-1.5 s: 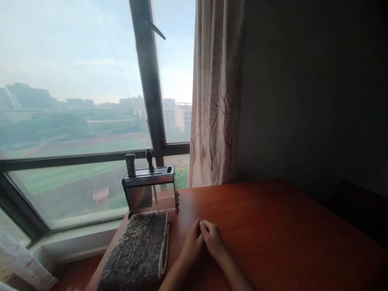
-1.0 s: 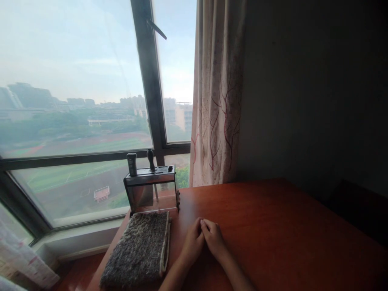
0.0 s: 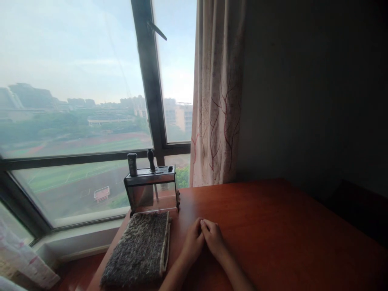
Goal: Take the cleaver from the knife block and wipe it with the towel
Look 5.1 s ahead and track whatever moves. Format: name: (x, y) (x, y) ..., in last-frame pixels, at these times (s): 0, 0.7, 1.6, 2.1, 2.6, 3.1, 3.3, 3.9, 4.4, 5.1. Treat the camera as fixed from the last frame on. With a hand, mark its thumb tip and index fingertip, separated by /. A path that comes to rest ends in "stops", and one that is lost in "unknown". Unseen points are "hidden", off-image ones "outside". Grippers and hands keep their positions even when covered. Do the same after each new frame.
left hand: (206, 228)/(207, 228) (207, 230)/(208, 228) (206, 229)/(208, 229) (206, 229)/(208, 228) (206, 228)/(208, 229) (207, 229)/(208, 229) (206, 228)/(208, 228) (206, 228)/(208, 229) (201, 233)/(205, 222) (147, 237)/(149, 224)

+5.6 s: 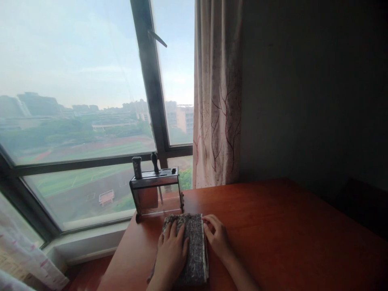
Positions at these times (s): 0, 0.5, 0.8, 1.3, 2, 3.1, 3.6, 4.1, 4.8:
gray fuzzy towel: (184, 247) (208, 247) (204, 247) (204, 248) (204, 248) (204, 248) (204, 248) (209, 248) (210, 248)
transparent knife block: (157, 192) (157, 192) (157, 192) (157, 192) (165, 194) (199, 190) stops
left hand: (186, 239)/(184, 225) (205, 245)/(203, 228) (186, 235)/(186, 223) (138, 195)/(124, 187) (148, 198)/(140, 187) (185, 197)/(178, 183) (185, 225)/(181, 215) (188, 227)/(185, 213) (188, 225)/(187, 220)
right hand: (205, 224)/(201, 221) (216, 230)/(210, 222) (216, 228)/(208, 219) (183, 199)/(184, 178) (187, 200)/(187, 177) (219, 194)/(220, 175) (220, 219)/(218, 207) (223, 222)/(220, 214) (226, 222)/(222, 217)

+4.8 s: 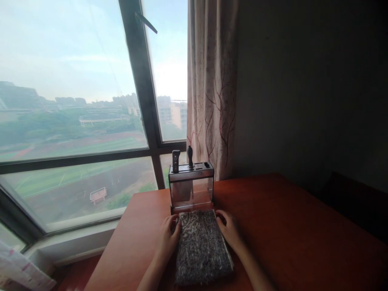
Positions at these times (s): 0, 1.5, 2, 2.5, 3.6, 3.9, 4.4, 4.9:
gray fuzzy towel: (202, 244) (201, 238) (191, 231) (195, 234) (205, 234) stops
left hand: (180, 222)/(180, 217) (185, 230)/(189, 217) (173, 224)/(177, 214) (178, 222)/(184, 215) (189, 221)/(190, 219) (170, 191)/(169, 191) (183, 160)/(179, 157) (180, 152)/(177, 153)

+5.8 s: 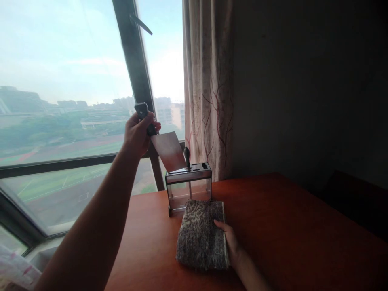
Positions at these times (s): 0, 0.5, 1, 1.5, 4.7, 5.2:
gray fuzzy towel: (203, 234) (208, 231) (207, 233) (213, 232) hidden hidden
black-handled cleaver: (166, 149) (187, 182) (199, 211) (203, 216) (217, 221) (219, 228)
left hand: (153, 114)/(151, 117) (153, 154)/(153, 156) (171, 202)/(168, 207) (176, 216)/(181, 217) (185, 219)/(186, 227) (187, 220)/(189, 226)
right hand: (213, 221)/(202, 223) (221, 218)/(207, 218) (222, 216)/(208, 217) (226, 216)/(212, 213) unknown

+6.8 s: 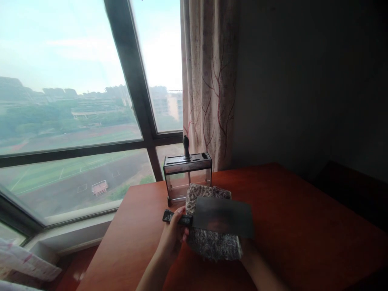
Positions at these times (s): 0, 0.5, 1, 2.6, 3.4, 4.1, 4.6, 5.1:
gray fuzzy towel: hidden (226, 212) (228, 212) (227, 212) (221, 197) (206, 208) (220, 199) (203, 209)
black-handled cleaver: (215, 217) (204, 205) (207, 207) (206, 208) (202, 200) (171, 222) (197, 203) hidden
left hand: (182, 209)/(187, 207) (173, 205)/(181, 204) (177, 208)/(187, 208) (173, 208)/(181, 206) (176, 208)/(183, 205) (187, 214)/(192, 209) (183, 213)/(188, 207) unknown

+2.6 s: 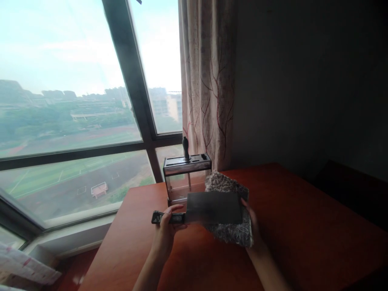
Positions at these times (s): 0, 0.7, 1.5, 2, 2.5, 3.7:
gray fuzzy towel: (228, 213) (221, 198) (207, 209) (221, 200) (204, 210) (201, 215)
black-handled cleaver: (206, 209) (202, 201) (172, 223) (198, 204) hidden (169, 221)
left hand: (174, 209)/(181, 207) (177, 210)/(183, 206) (188, 215)/(193, 210) (183, 214)/(188, 209) unknown
right hand: (241, 199)/(232, 197) (224, 213)/(225, 196) (209, 235)/(200, 208) (223, 215)/(217, 197) (206, 238)/(195, 211) (204, 240)/(195, 213)

